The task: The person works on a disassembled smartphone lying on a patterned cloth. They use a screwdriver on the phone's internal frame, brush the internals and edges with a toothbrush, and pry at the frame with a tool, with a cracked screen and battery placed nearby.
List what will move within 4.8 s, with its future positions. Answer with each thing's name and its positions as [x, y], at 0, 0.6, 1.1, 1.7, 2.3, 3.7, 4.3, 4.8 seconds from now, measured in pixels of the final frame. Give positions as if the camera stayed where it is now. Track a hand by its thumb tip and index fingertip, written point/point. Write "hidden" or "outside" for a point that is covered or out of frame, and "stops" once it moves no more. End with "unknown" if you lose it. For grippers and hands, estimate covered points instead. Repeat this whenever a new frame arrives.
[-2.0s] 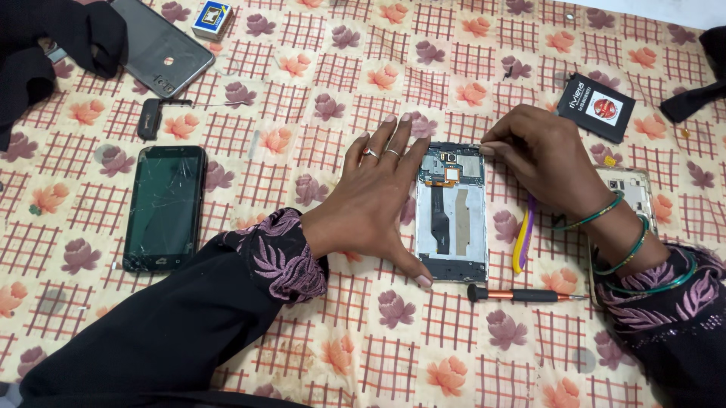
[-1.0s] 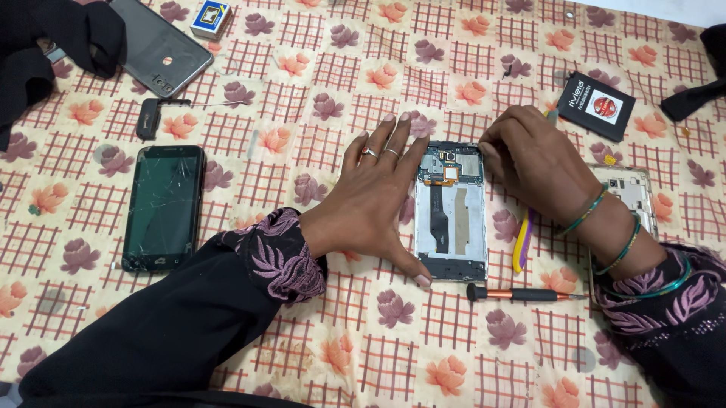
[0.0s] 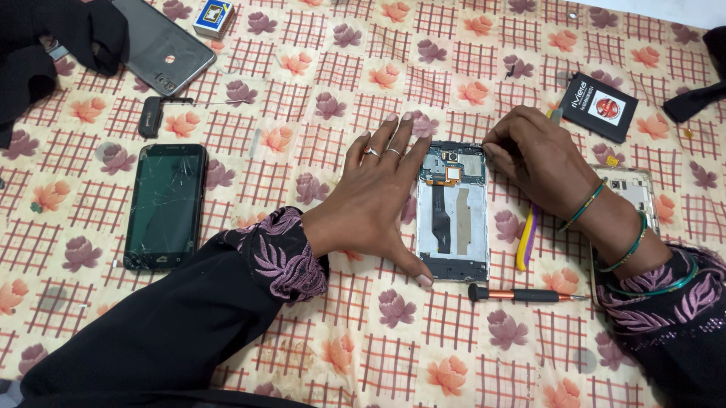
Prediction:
orange and black precision screwdriver: [528, 295] [528, 295] [528, 295] [528, 295] [549, 234] [544, 72] [536, 78] [527, 81]
right hand: [484, 152]/[496, 144] [492, 143]/[502, 134] [512, 151]/[501, 128] [512, 133]/[503, 110] [585, 257]/[556, 232] [543, 84]/[588, 29] [538, 83]/[572, 23] [520, 83]/[546, 26]

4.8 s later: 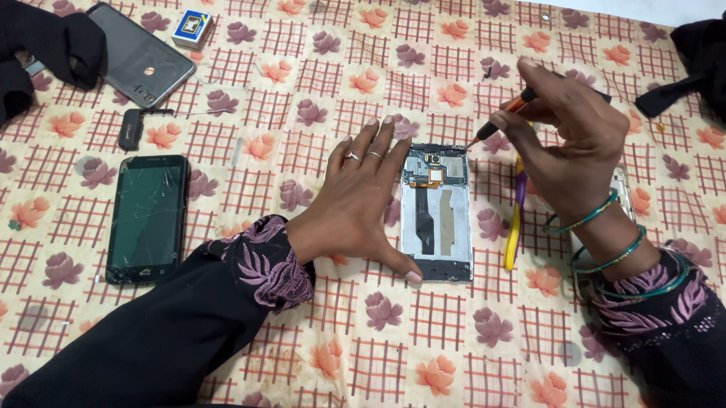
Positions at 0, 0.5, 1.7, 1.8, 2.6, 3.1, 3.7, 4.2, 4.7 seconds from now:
orange and black precision screwdriver: [506, 113] [503, 121] [485, 125] [492, 128] [479, 135] [474, 141] [476, 145] [478, 135] [476, 137]
right hand: [499, 115]/[521, 60] [505, 118]/[528, 70] [483, 131]/[499, 79] [479, 123]/[506, 76] [476, 137]/[501, 90] [484, 144]/[498, 92] [487, 149]/[502, 97] [491, 139]/[509, 82] [468, 136]/[490, 90]

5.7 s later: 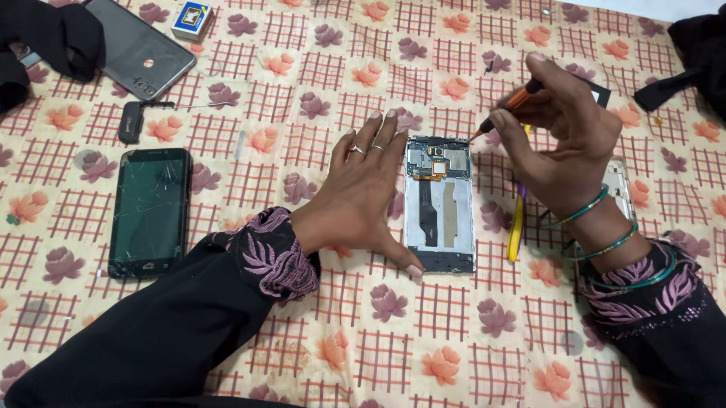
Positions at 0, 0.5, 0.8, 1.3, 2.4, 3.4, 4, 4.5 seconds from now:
orange and black precision screwdriver: [506, 109] [498, 118] [534, 95] [500, 153] [488, 160] [477, 164] [476, 164] [441, 273]
left hand: [413, 276]/[395, 132] [412, 277]/[394, 135] [410, 277]/[394, 134] [395, 273]/[398, 134] [399, 270]/[397, 134] [398, 270]/[398, 135] [396, 268]/[397, 135] [401, 241]/[394, 135]
right hand: [499, 117]/[526, 60] [485, 124]/[513, 81] [541, 96]/[592, 40] [473, 249]/[468, 140] [477, 271]/[468, 145] [444, 276]/[459, 151] [442, 260]/[454, 148] [465, 306]/[416, 275]

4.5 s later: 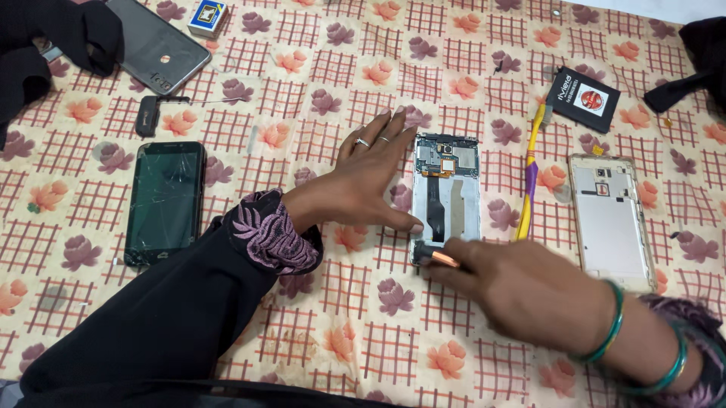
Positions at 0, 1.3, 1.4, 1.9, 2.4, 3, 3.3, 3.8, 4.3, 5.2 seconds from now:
orange and black precision screwdriver: [454, 264] [420, 310] [420, 310] [420, 310] [419, 310] [417, 314] [416, 314] [417, 316] [460, 245] [478, 237]
left hand: [414, 233]/[407, 128] [399, 264]/[409, 131] [398, 264]/[409, 130] [401, 262]/[405, 131] [401, 265]/[406, 132] [398, 265]/[399, 133] [397, 265]/[401, 133] [399, 267]/[404, 135] [388, 254]/[402, 133] [401, 261]/[403, 130]
right hand: [478, 297]/[429, 267] [441, 334]/[433, 287] [441, 332]/[426, 283] [441, 332]/[423, 279] [441, 332]/[424, 280] [437, 334]/[424, 281] [438, 334]/[424, 281] [436, 338]/[425, 285] [487, 301]/[447, 266] [497, 274]/[459, 244]

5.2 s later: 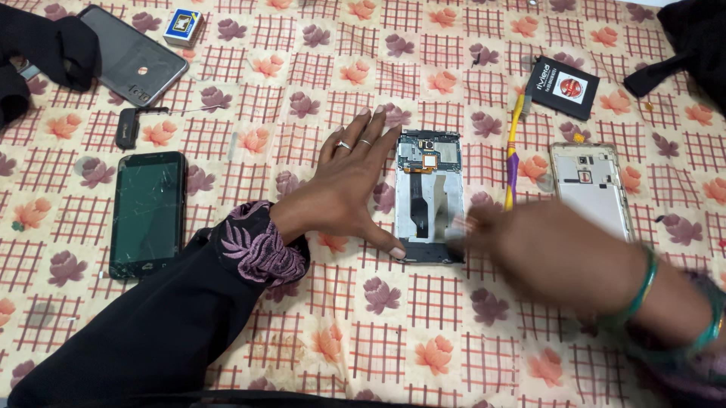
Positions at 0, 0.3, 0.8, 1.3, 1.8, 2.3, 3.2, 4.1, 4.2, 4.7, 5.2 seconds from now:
orange and black precision screwdriver: [471, 229] [539, 83] [516, 96] [507, 99] [497, 95] [497, 97] [481, 99] [508, 82] [608, 25] [551, 242] [549, 256]
left hand: [396, 257]/[392, 126] [397, 256]/[393, 126] [396, 258]/[392, 128] [397, 258]/[391, 126] [394, 260]/[390, 128] [394, 260]/[388, 127] [394, 259]/[390, 128] [397, 252]/[393, 125] [396, 254]/[392, 126] [393, 251]/[391, 124] [394, 163]/[372, 91]
right hand: [492, 265]/[453, 237] [534, 98]/[597, 17] [506, 98]/[546, 55] [498, 101]/[542, 39] [488, 96]/[521, 26] [486, 98]/[514, 37] [482, 108]/[499, 43] [498, 77]/[542, 9] [582, 47]/[591, 40] [531, 239]/[534, 195] [506, 180]/[527, 153]

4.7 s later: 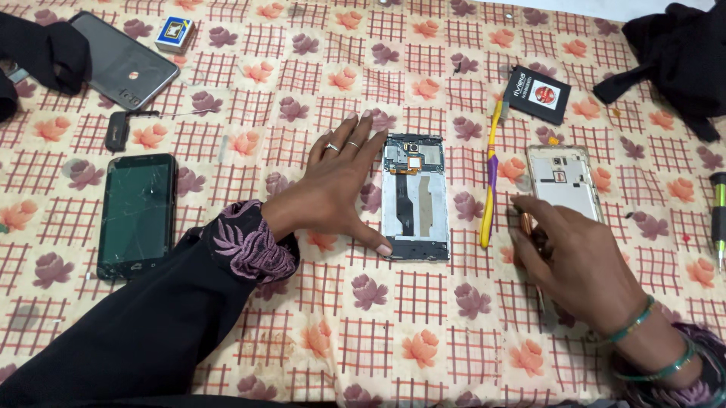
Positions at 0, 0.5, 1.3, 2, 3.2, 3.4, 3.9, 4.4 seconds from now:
yellow and purple toothbrush: [492, 171] [492, 167] [511, 125] [466, 148] [485, 128] [472, 143] [507, 133] [527, 130]
left hand: [382, 256]/[379, 132] [382, 169]/[360, 100] [410, 239]/[377, 119] [407, 249]/[371, 127] [413, 252]/[364, 119] stops
right hand: [514, 242]/[516, 200] [490, 185]/[509, 160] [530, 141]/[517, 121] [495, 165]/[475, 145] [507, 160]/[496, 130] [504, 161]/[488, 139] [542, 141]/[521, 128] [553, 140]/[535, 128]

